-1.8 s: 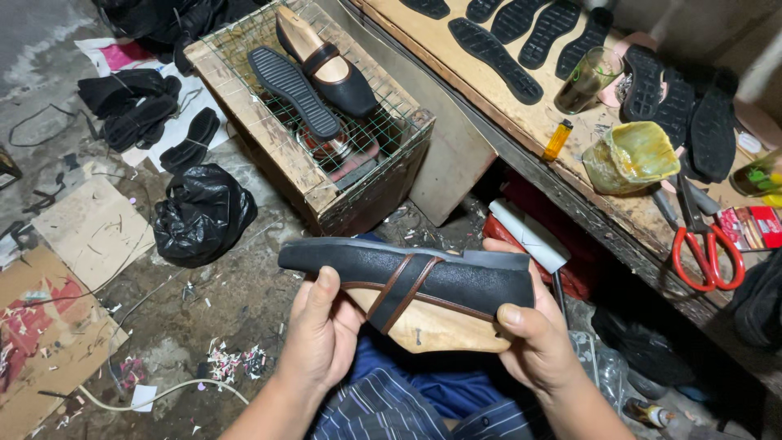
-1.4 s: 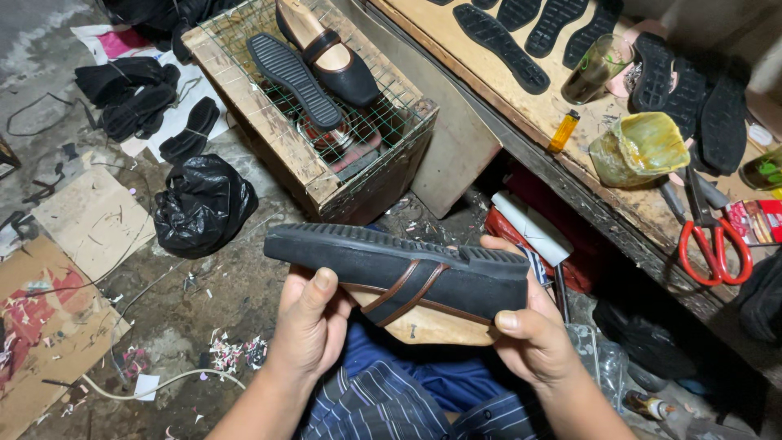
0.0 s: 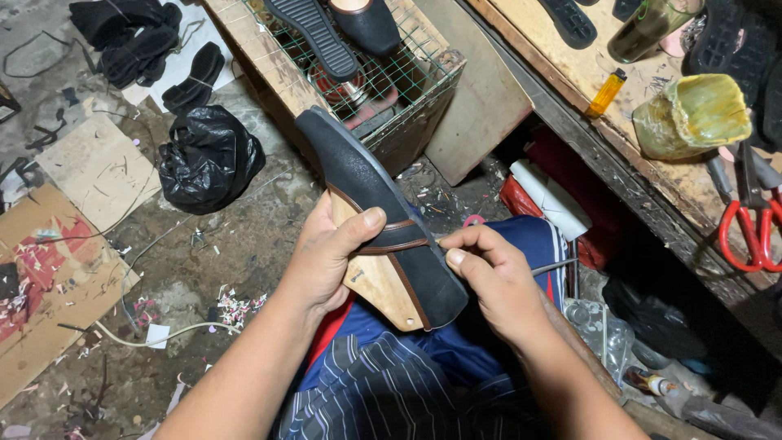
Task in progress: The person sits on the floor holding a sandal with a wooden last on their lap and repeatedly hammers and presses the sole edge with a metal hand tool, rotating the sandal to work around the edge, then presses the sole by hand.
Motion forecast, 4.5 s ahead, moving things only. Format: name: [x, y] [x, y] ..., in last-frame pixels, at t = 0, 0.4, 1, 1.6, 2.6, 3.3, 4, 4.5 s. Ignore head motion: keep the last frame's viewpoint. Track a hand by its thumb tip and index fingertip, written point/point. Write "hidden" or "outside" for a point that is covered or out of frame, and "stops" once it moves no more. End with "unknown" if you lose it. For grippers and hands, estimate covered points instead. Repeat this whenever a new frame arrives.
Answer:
black strapped shoe on wooden last: [381, 230] [356, 213] [371, 229] [367, 223] [370, 225] [368, 230] stops
cobbler's hammer with wooden handle: [542, 286] [508, 295] [451, 309] [432, 283] [441, 274] [441, 276] [426, 257] [431, 260]
left hand: [378, 215]/[375, 178] [366, 212]/[369, 176] [386, 209]/[393, 194] [381, 207]/[391, 187] [386, 207]/[391, 180] [372, 209]/[372, 181] stops
right hand: [453, 257]/[444, 246] [481, 292]/[504, 267] [427, 313]/[444, 298] [398, 290]/[420, 290] [402, 277]/[422, 284] [406, 270]/[415, 261] [407, 250]/[411, 250] [397, 256]/[410, 246]

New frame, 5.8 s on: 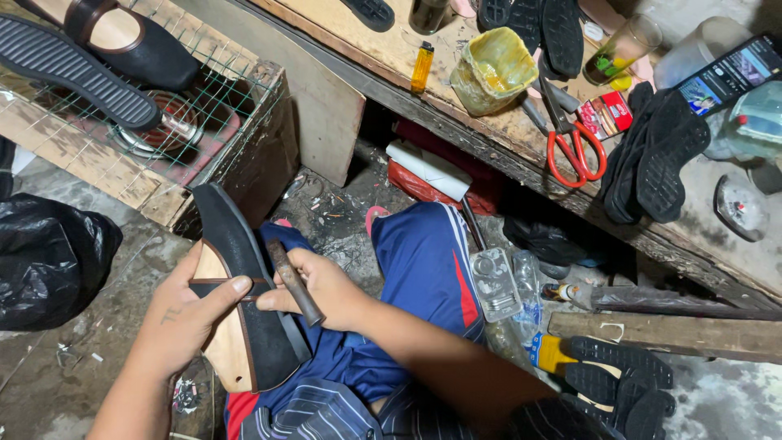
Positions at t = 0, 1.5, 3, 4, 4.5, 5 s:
black strapped shoe on wooden last: [244, 297] [214, 302] [201, 339] [248, 355] [267, 383] [253, 354]
cobbler's hammer with wooden handle: [296, 284] [351, 294] [374, 307] [398, 270] [415, 332] [363, 277]
left hand: [243, 283]/[233, 238] [195, 247]/[186, 222] [231, 343]/[171, 252] [248, 238]/[271, 267] [271, 274]/[287, 298] [242, 235]/[266, 253]
right hand: [263, 305]/[279, 284] [311, 303]/[312, 306] [337, 316]/[327, 299] [362, 290]/[363, 273] [344, 336]/[375, 332] [322, 289]/[335, 295]

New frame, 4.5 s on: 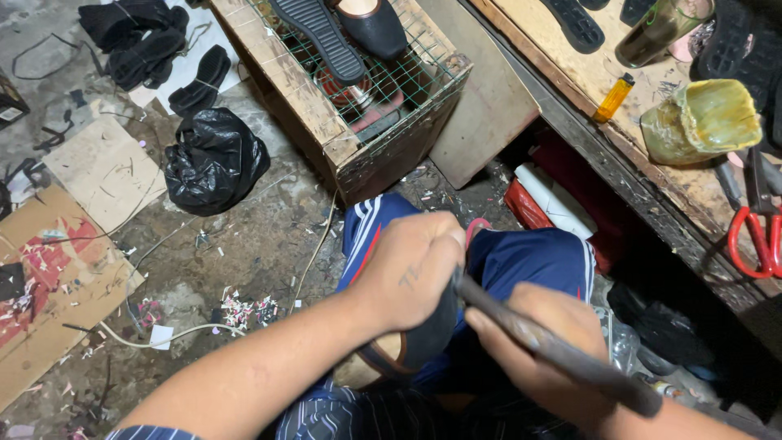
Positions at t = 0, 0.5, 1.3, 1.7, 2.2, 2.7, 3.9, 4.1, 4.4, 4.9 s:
black strapped shoe on wooden last: [409, 330] [391, 302] [378, 298] [369, 294] [405, 283] [439, 268] [429, 291] [431, 286] [411, 294] [352, 211]
cobbler's hammer with wooden handle: [550, 348] [508, 278] [474, 238] [461, 260] [539, 291] [569, 344] [600, 335] [538, 333] [510, 357] [519, 391]
left hand: [448, 240]/[445, 267] [421, 200]/[430, 222] [398, 186]/[408, 207] [379, 183]/[392, 205] [457, 290]/[431, 215] [471, 311]/[478, 234] [471, 336]/[474, 265] [482, 351]/[449, 251] [385, 283]/[440, 308] [367, 248]/[376, 217]
right hand: [476, 322]/[505, 331] [466, 273]/[472, 283] [432, 223]/[435, 231] [419, 253]/[419, 261] [509, 287]/[511, 299] [503, 337]/[525, 348] [496, 328]/[543, 336] [468, 346]/[510, 316] [443, 389]/[481, 353] [459, 377]/[467, 380]

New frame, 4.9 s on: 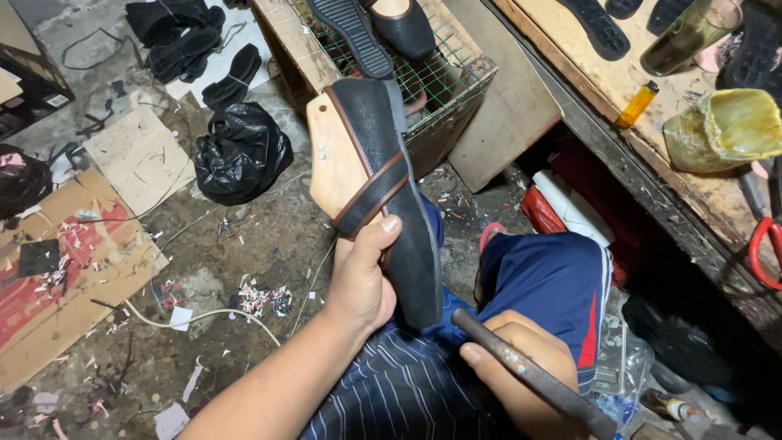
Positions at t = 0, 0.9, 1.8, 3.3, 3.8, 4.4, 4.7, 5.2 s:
black strapped shoe on wooden last: [379, 189] [388, 202] [456, 227] [462, 245] stops
cobbler's hammer with wooden handle: [528, 370] [543, 330] [583, 281] [553, 293] [566, 300] [560, 294] [572, 301] [591, 315]
left hand: [391, 224]/[400, 198] [380, 200]/[422, 210] [388, 167]/[394, 143] [456, 191]/[445, 179] [459, 192]/[452, 188] [458, 194]/[451, 188] [457, 193]/[449, 183] [456, 193]/[446, 183]
right hand: [470, 355]/[478, 357] [503, 332]/[504, 321] [536, 294]/[538, 275] [523, 289]/[531, 257] [533, 296]/[535, 262] [532, 291]/[530, 258] [540, 296]/[536, 260] [565, 319]/[557, 276]

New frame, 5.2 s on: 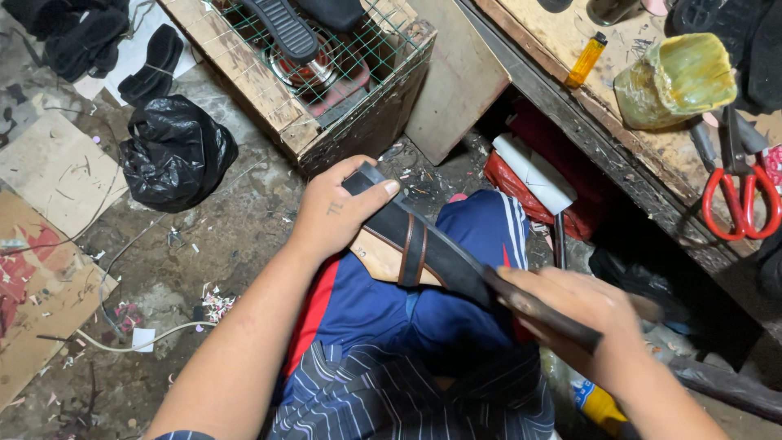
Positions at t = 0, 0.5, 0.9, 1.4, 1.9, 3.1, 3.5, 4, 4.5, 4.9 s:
black strapped shoe on wooden last: [411, 244] [411, 244] [410, 246] [415, 239] [411, 240] [400, 252] [399, 252] [400, 248] [388, 255] [354, 245]
cobbler's hammer with wooden handle: [544, 310] [486, 237] [528, 282] [546, 328] [572, 351] [537, 307] [553, 300] [537, 305] [537, 262] [500, 303]
left hand: [394, 188]/[384, 176] [393, 191]/[385, 177] [386, 187]/[378, 176] [393, 178]/[388, 184] [388, 178]/[384, 180] [381, 188]/[372, 179] [380, 191]/[375, 178] [380, 186]/[371, 174] [343, 204]/[336, 193] [268, 204]/[270, 189]
right hand: [519, 316]/[507, 273] [447, 245]/[469, 230] [490, 294]/[514, 279] [504, 312]/[527, 323] [530, 332]/[553, 344] [485, 307]/[498, 304] [503, 317]/[512, 312] [487, 308]/[495, 305] [488, 259]/[499, 242] [491, 324]/[508, 294]

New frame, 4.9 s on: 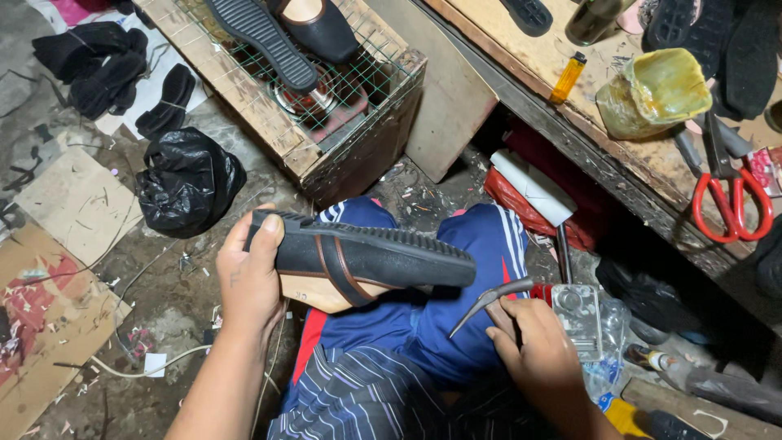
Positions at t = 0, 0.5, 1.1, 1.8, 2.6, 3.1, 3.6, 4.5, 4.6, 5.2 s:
black strapped shoe on wooden last: [354, 259] [400, 261] [346, 214] [343, 204] [347, 200] [331, 200] [326, 210] [352, 219] [349, 215] [337, 210]
cobbler's hammer with wooden handle: [499, 312] [511, 312] [524, 312] [439, 302] [446, 294] [436, 296] [438, 306] [443, 270] [451, 277] [437, 335]
left hand: [273, 223]/[274, 209] [289, 231]/[327, 217] [362, 234]/[364, 212] [354, 221]/[359, 203] [356, 212]/[364, 203] [342, 203]/[349, 196] [332, 225]/[341, 209] [365, 239]/[368, 219] [366, 233]/[369, 213] [343, 208]/[354, 204]
right hand: [491, 332]/[506, 303] [467, 319]/[485, 276] [509, 331]/[527, 304] [381, 299]/[418, 302] [390, 299]/[414, 305] [383, 302]/[405, 308] [379, 315]/[414, 314] [391, 283]/[412, 291] [398, 285]/[421, 293] [383, 319]/[408, 329]

